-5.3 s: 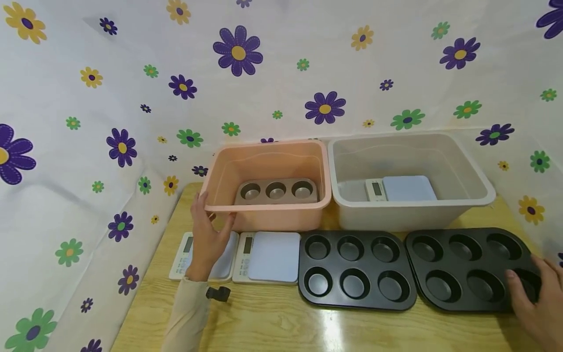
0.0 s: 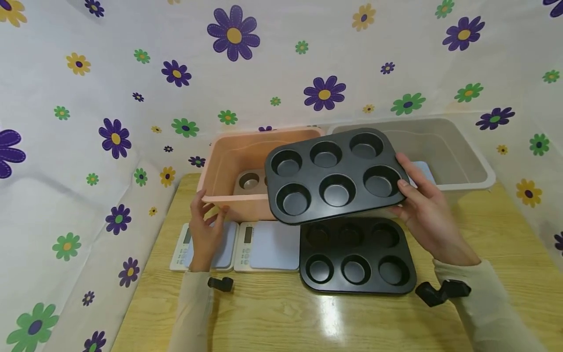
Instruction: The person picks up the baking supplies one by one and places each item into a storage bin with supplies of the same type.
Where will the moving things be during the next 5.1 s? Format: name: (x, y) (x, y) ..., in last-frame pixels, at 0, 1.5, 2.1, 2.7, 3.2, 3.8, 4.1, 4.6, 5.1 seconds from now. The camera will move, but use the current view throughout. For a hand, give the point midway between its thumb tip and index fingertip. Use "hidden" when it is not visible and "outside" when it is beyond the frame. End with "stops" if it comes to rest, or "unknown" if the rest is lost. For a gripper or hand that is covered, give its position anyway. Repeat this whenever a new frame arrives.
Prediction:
black six-cup muffin pan: (334, 174) (269, 159) (265, 163) (267, 170) (276, 182) stops
right hand: (398, 167) (309, 144) (295, 146) (290, 155) (309, 148) (327, 159) (334, 175) (361, 203) (374, 218)

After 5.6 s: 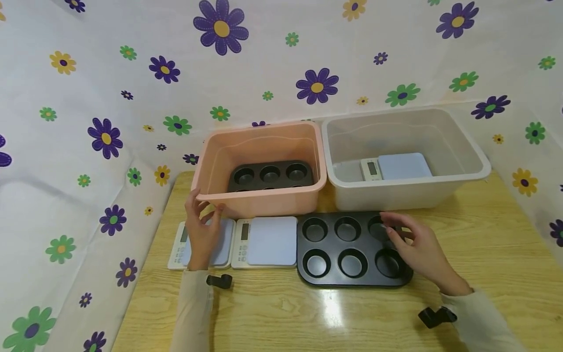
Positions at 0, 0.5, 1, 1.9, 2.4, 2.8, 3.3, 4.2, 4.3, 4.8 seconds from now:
black six-cup muffin pan: (351, 248) (351, 248) (352, 248) (353, 247) (353, 246) (353, 247) (358, 246) (372, 240) (370, 239) (357, 220)
right hand: (382, 222) (394, 222) (397, 232) (399, 225) (396, 227) (397, 228) (404, 227) (425, 218) (424, 217) (415, 200)

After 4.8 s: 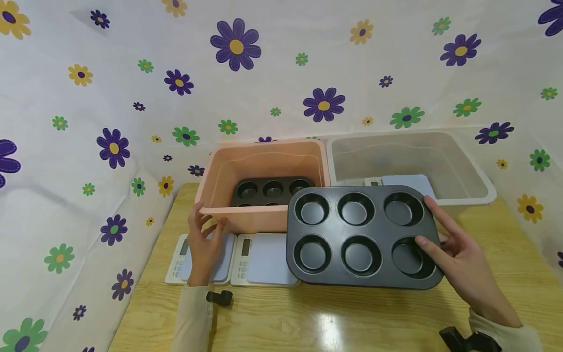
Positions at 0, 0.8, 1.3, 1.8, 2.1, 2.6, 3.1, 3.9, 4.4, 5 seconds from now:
black six-cup muffin pan: (362, 236) (333, 192) (307, 177) (288, 167) (278, 170) (272, 173) (269, 179) (272, 193) stops
right hand: (420, 219) (389, 172) (357, 154) (335, 147) (321, 146) (307, 149) (298, 154) (301, 155) (316, 152) (377, 149)

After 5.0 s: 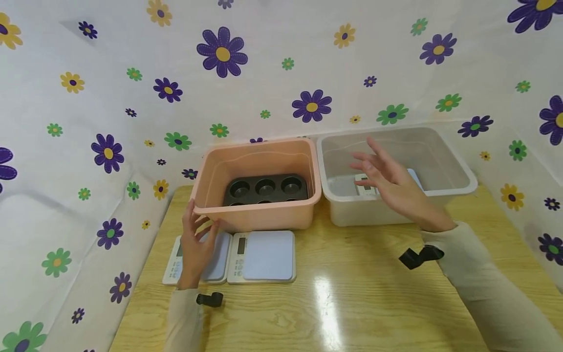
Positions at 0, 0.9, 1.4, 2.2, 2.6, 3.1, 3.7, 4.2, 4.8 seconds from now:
left hand: (210, 211) (189, 233) (174, 243) (181, 254) (184, 256) (187, 259) (190, 261) (188, 255) (174, 258)
right hand: (362, 149) (419, 156) (448, 157) (470, 168) (466, 179) (454, 192) (448, 193) stops

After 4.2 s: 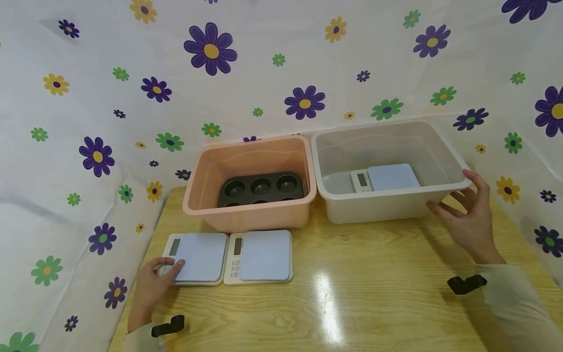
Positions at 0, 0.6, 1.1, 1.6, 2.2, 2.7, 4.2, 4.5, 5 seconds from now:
white digital kitchen scale: (193, 259) (189, 264) (175, 261) (179, 244) (213, 213) (254, 202) (352, 159) (362, 158) (368, 159)
left hand: (183, 258) (169, 261) (152, 262) (153, 249) (185, 217) (224, 201) (319, 155) (331, 154) (343, 151)

